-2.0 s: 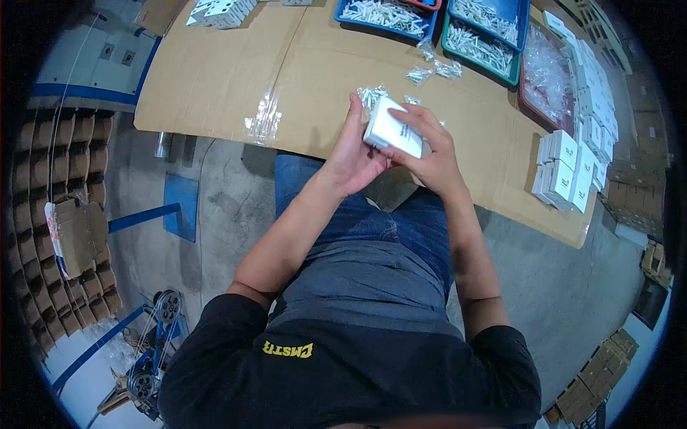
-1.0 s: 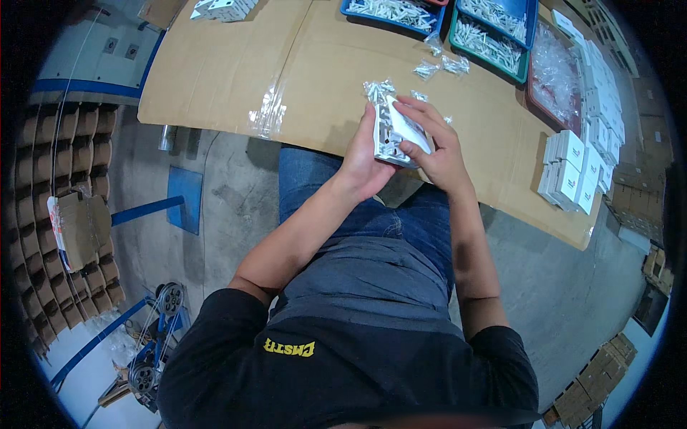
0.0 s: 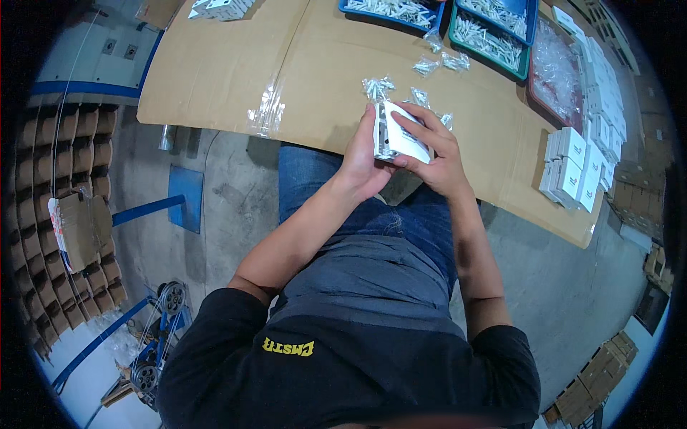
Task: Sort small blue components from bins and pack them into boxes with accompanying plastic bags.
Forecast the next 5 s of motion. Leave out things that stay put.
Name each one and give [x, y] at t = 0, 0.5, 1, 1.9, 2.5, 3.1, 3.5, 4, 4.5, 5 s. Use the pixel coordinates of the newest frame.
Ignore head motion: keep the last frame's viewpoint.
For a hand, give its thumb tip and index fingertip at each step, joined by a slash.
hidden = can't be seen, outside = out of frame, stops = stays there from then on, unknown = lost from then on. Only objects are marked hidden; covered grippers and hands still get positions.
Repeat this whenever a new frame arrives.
small white printed box: [401, 133] [402, 134] [407, 136] [404, 137] [396, 141] [392, 138] [393, 136] [393, 135] [386, 133] [407, 144]
left hand: [366, 105]/[405, 109] [371, 104]/[410, 108] [383, 108]/[410, 110] [402, 155]/[398, 125] [375, 119]/[395, 107] [367, 122]/[394, 105] [368, 121]/[394, 105] [370, 121]/[393, 104] [364, 115]/[385, 103] [401, 157]/[404, 131]
right hand: [393, 165]/[392, 117] [389, 165]/[389, 118] [393, 172]/[391, 121] [413, 145]/[417, 120] [386, 160]/[396, 118] [384, 162]/[392, 123] [380, 162]/[387, 123] [380, 163]/[384, 126] [380, 161]/[379, 123] [409, 147]/[412, 126]

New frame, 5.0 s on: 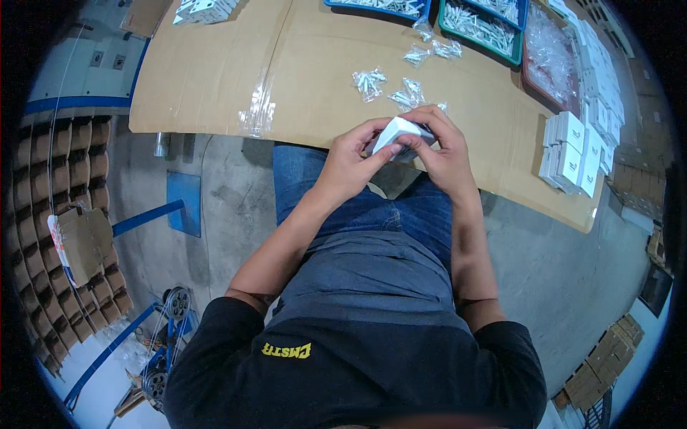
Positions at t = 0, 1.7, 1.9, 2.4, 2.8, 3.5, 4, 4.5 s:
small white printed box: [400, 137] [408, 160] [450, 160] [574, 130] [572, 127] [577, 131] stops
small clear bag of white parts: [454, 49] [454, 49] [454, 49] [454, 49] [454, 49] [454, 49] [463, 52] [484, 66]
left hand: [396, 150]/[397, 123] [407, 147]/[408, 133] [428, 133]/[432, 129] [403, 161]/[408, 147] [404, 162]/[407, 151] [358, 86]/[357, 78] [419, 34]/[406, 36] [419, 33]/[416, 31]
right hand: [404, 140]/[405, 118] [419, 181]/[429, 135] [445, 194]/[453, 146] [564, 129]/[582, 136] [561, 126]/[583, 130] [472, 68]/[474, 72] [464, 51]/[468, 55] [489, 68]/[481, 60]

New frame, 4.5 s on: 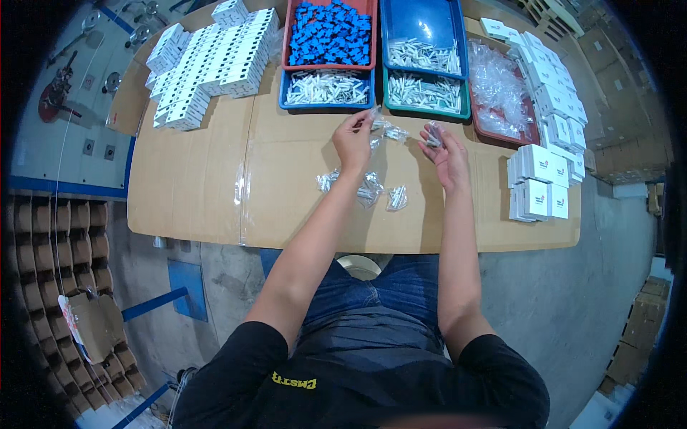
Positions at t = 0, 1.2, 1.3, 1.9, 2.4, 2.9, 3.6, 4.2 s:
small clear bag of white parts: [377, 117] [424, 54] [420, 56] hidden hidden hidden hidden hidden
small clear bag of white parts: [433, 136] [445, 56] [445, 58] [447, 35] [440, 39] stops
left hand: [370, 116]/[367, 114] [431, 43]/[417, 47] [428, 52]/[416, 52] [413, 27]/[414, 26] [429, 41]/[429, 34] [436, 45]/[438, 39] stops
right hand: [440, 131]/[433, 125] [436, 48]/[439, 50] [434, 50]/[437, 51] [443, 36]/[442, 33] [443, 35]/[440, 30] [450, 40]/[447, 32] [445, 41]/[443, 37] [450, 41]/[447, 42]

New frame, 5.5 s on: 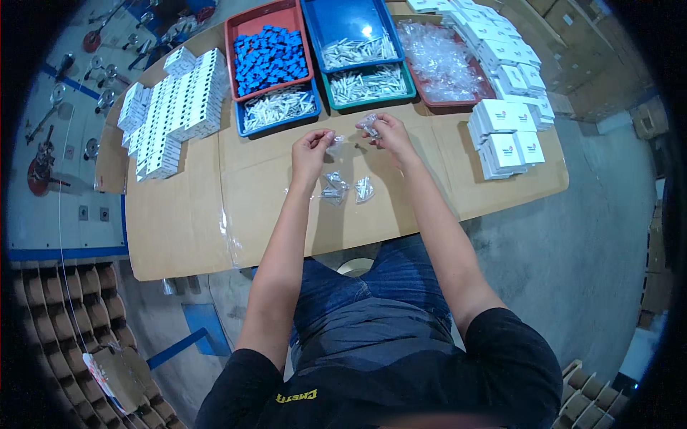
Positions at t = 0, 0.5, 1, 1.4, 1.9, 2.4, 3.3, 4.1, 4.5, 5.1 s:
small clear bag of white parts: [368, 127] [386, 95] [387, 88] [390, 90] [387, 69] [390, 62] [395, 68] [397, 71] [393, 64] [413, 71]
small clear bag of white parts: [334, 147] [361, 97] [368, 88] [370, 87] hidden hidden [362, 68] [369, 66] [376, 62] hidden
left hand: [330, 134]/[333, 134] [360, 91]/[352, 94] [372, 75]/[360, 76] [370, 73]/[371, 75] [372, 85]/[362, 76] [366, 76]/[365, 68] [364, 68]/[359, 66] [369, 63]/[368, 59] [370, 64]/[375, 57] [385, 69]/[369, 48]
right hand: [370, 120]/[365, 123] [382, 87]/[378, 87] [383, 80]/[387, 81] [386, 79]/[381, 81] [389, 72]/[385, 69] [389, 62]/[394, 62] [395, 69]/[395, 66] [394, 72]/[396, 70] [396, 64]/[395, 61] [412, 65]/[409, 62]

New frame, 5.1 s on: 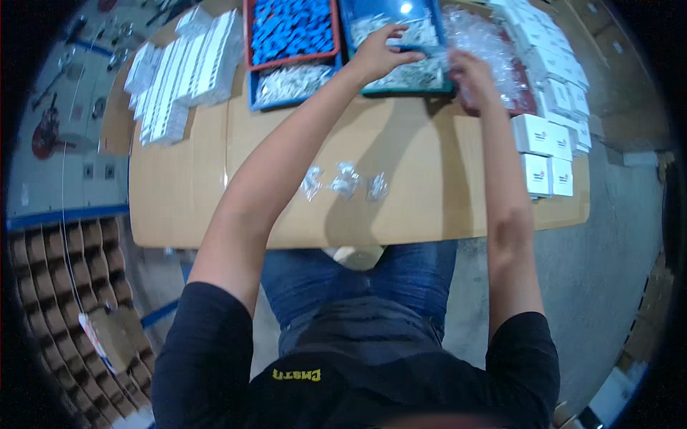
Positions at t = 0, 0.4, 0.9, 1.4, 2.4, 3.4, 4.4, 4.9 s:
small clear bag of white parts: [377, 187] [377, 187] [375, 180] [400, 175] [415, 124] [314, 72] [313, 61] [320, 61]
small clear bag of white parts: [347, 173] [347, 173] [351, 171] [345, 163] hidden [302, 74] [297, 62] [300, 62]
left hand: [420, 56]/[405, 30] [332, 156]/[329, 142] [347, 179]/[351, 170] [351, 169]/[350, 165] [344, 101]/[344, 97] [294, 84]/[296, 76] [289, 59]/[291, 56] [297, 67]/[290, 62]
right hand: [451, 55]/[448, 51] [492, 55]/[495, 48] [388, 189]/[384, 182] [413, 162]/[403, 162] [415, 108]/[417, 112] [328, 63]/[325, 63] [320, 53]/[321, 50] [328, 57]/[328, 58]

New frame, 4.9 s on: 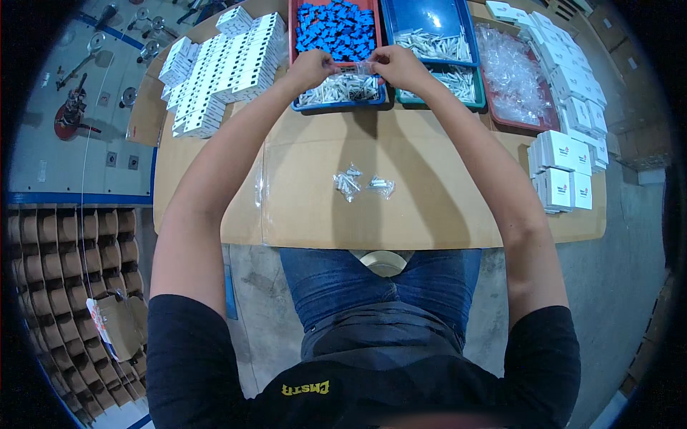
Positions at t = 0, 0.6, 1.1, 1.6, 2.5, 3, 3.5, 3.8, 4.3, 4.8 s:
small clear bag of white parts: [363, 69] [351, 70] [386, 67] [448, 71] [445, 80] hidden hidden hidden hidden hidden
small clear bag of white parts: [340, 68] [343, 74] [377, 69] [417, 64] hidden hidden hidden hidden hidden hidden
small clear bag of white parts: [381, 186] [381, 186] [381, 186] [381, 186] [381, 186] [381, 186] [379, 183] [392, 187] [394, 189] [395, 198]
small clear bag of white parts: [343, 187] [343, 187] [343, 187] [343, 187] [343, 187] [343, 187] [347, 185] [338, 188] [356, 195] [376, 203]
left hand: [339, 72]/[331, 67] [339, 64]/[344, 69] [371, 63]/[378, 62] [409, 59]/[410, 54] [425, 73]/[423, 66] [344, 173]/[341, 165] [351, 189]/[350, 169] [344, 188]/[338, 174] [354, 194]/[353, 191] [385, 199]/[386, 194]
right hand: [371, 65]/[370, 66] [352, 69]/[355, 70] [391, 69]/[392, 68] [441, 66]/[441, 66] [441, 76]/[441, 73] [525, 49]/[535, 54] [388, 189]/[396, 181] [393, 191]/[399, 181] [404, 183]/[397, 180] [398, 189]/[394, 186]

